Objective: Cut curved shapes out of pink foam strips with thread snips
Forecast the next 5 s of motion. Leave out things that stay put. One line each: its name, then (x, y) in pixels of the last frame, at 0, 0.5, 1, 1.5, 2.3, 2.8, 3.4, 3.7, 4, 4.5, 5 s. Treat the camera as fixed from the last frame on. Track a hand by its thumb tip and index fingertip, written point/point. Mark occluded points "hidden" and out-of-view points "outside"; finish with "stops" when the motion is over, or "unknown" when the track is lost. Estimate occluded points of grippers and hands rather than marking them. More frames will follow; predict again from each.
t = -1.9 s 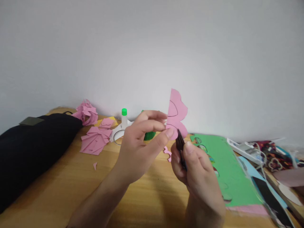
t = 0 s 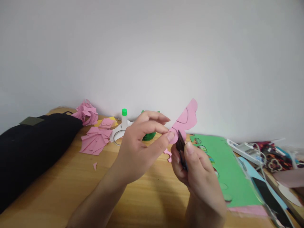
black thread snips: (181, 146) (181, 146) (181, 146) (181, 146) (181, 147) (181, 146) (181, 147) (181, 147) (181, 147) (182, 147) (201, 140)
pink scalloped foam piece: (185, 121) (188, 122) (189, 125) (190, 126) (192, 130) (191, 129) (193, 131) (194, 136) (193, 135) (187, 127) (181, 123)
left hand: (171, 132)/(175, 141) (170, 131)/(173, 140) (170, 133)/(173, 142) (173, 133)/(177, 142) (171, 134)/(173, 145) (173, 134)/(174, 144) (172, 133)/(172, 146) (172, 135)/(170, 149) (172, 135)/(169, 151) (177, 139)/(180, 146) (177, 139)/(179, 144)
right hand: (183, 143)/(177, 165) (183, 142)/(176, 164) (183, 142)/(176, 164) (182, 141)/(176, 163) (184, 142)/(177, 168) (184, 140)/(177, 167) (184, 141)/(178, 167) (183, 143)/(179, 168) (184, 142)/(180, 168) (188, 140)/(174, 162) (188, 140)/(185, 148)

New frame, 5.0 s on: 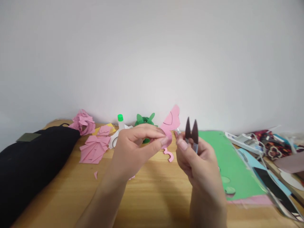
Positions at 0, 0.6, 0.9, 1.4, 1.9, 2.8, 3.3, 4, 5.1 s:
black thread snips: (192, 137) (193, 139) (237, 137) (224, 139) (204, 132) (222, 154) (208, 145) (184, 148) (186, 146)
pink scalloped foam piece: (171, 123) (173, 126) (172, 125) (183, 129) (183, 124) (174, 128) (186, 136) (182, 126) (186, 131)
small pink foam offcut: hidden (172, 141) (208, 140) hidden hidden hidden hidden hidden hidden
left hand: (169, 139)/(170, 144) (172, 142)/(174, 142) (169, 140)/(171, 138) (180, 147)/(183, 141) (176, 143)/(187, 149) (154, 124)/(157, 139) (172, 139)/(174, 155) (172, 135)/(177, 149) (172, 141)/(179, 159)
right hand: (179, 139)/(178, 147) (171, 140)/(174, 143) (212, 137)/(212, 141) (211, 138)/(206, 141) (186, 131)/(186, 136) (197, 150)/(195, 162) (185, 140)/(184, 143) (188, 138)/(175, 158) (189, 140)/(184, 164)

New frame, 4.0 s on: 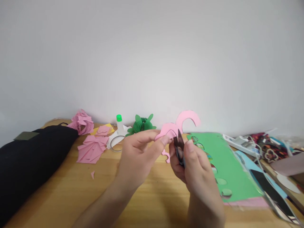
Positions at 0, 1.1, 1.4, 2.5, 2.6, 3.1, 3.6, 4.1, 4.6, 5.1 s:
pink scalloped foam piece: (178, 126) (181, 131) (181, 132) (182, 139) (182, 139) (173, 136) (173, 133) stops
left hand: (167, 135)/(172, 148) (168, 141)/(174, 158) (167, 140)/(172, 158) (165, 137)/(171, 141) (165, 136)/(170, 140) (162, 134)/(164, 143) (167, 138)/(170, 148) (167, 140)/(171, 150) (167, 139)/(165, 156) (165, 138)/(163, 154)
right hand: (182, 138)/(170, 158) (184, 139)/(179, 163) (184, 140)/(177, 163) (181, 143)/(182, 171) (181, 143)/(183, 171) (177, 145)/(182, 174) (179, 143)/(179, 171) (179, 142)/(178, 171) (178, 144)/(180, 172) (177, 144)/(181, 174)

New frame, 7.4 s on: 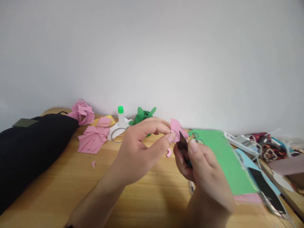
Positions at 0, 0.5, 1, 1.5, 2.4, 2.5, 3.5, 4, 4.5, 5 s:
black thread snips: (184, 148) (183, 147) (183, 148) (182, 148) (182, 149) (182, 149) (180, 149) (172, 137) (180, 141) (178, 149)
pink scalloped foam piece: (178, 129) (177, 128) (179, 130) (179, 131) (180, 133) (180, 134) (179, 137) (165, 145) (161, 146) (169, 148)
small pink foam offcut: hidden hidden hidden hidden hidden hidden (173, 148) (167, 134) (158, 145) (154, 150)
left hand: (172, 134)/(173, 152) (174, 135)/(175, 152) (174, 136)/(174, 152) (171, 137)/(176, 150) (173, 140)/(174, 155) (172, 140)/(174, 155) (172, 143)/(175, 156) (167, 134)/(166, 139) (163, 135)/(162, 133) (157, 147)/(155, 143)
right hand: (187, 140)/(181, 165) (186, 140)/(184, 167) (186, 140)/(187, 169) (184, 141)/(186, 170) (183, 141)/(184, 167) (182, 141)/(185, 169) (181, 143)/(187, 170) (172, 130)/(176, 153) (173, 138)/(172, 150) (169, 149)/(168, 151)

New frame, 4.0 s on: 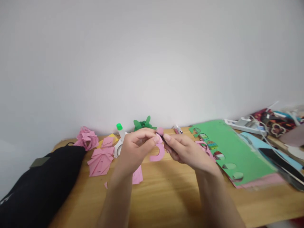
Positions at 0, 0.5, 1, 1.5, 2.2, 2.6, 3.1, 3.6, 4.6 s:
black thread snips: (164, 139) (178, 141) (182, 149) (175, 147) (182, 146) (176, 150) stops
pink scalloped foam piece: (159, 148) (164, 151) (173, 151) (169, 151) stops
small pink foam offcut: (159, 139) (159, 150) (159, 156) hidden hidden hidden hidden hidden hidden
left hand: (158, 138)/(159, 143) (163, 140)/(162, 137) (161, 152)/(159, 149) (165, 155)/(170, 157) (166, 156)/(170, 156) (167, 156)/(170, 158) (167, 156)/(170, 159) (166, 156)/(169, 157) (167, 154)/(170, 155)
right hand: (161, 134)/(173, 153) (170, 140)/(174, 151) (174, 151)/(174, 153) (168, 151)/(168, 152) (175, 151)/(177, 150) (172, 154)/(173, 150) (173, 152)/(173, 153) (173, 154)/(173, 149) (169, 153)/(173, 157)

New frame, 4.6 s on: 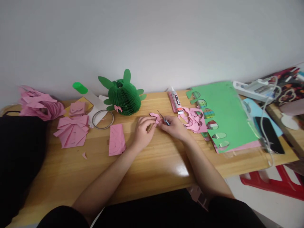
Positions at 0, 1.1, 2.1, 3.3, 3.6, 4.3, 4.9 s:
black thread snips: (165, 120) (144, 136) (151, 127) (149, 98) (121, 120) (186, 89) (185, 92)
pink rectangular foam strip with drawn curves: (116, 139) (117, 139) (140, 133) (39, 102) (48, 104) (106, 98) (102, 100)
left hand: (155, 123)/(158, 125) (118, 137)/(113, 131) (138, 132)/(135, 124) (100, 94)/(110, 114) (89, 90)/(106, 103) (35, 72)/(75, 136) (74, 92)/(95, 137)
right hand: (157, 124)/(161, 127) (141, 139)/(142, 142) (139, 133)/(148, 137) (142, 77)/(133, 109) (115, 101)/(123, 131) (149, 89)/(164, 106) (143, 91)/(166, 117)

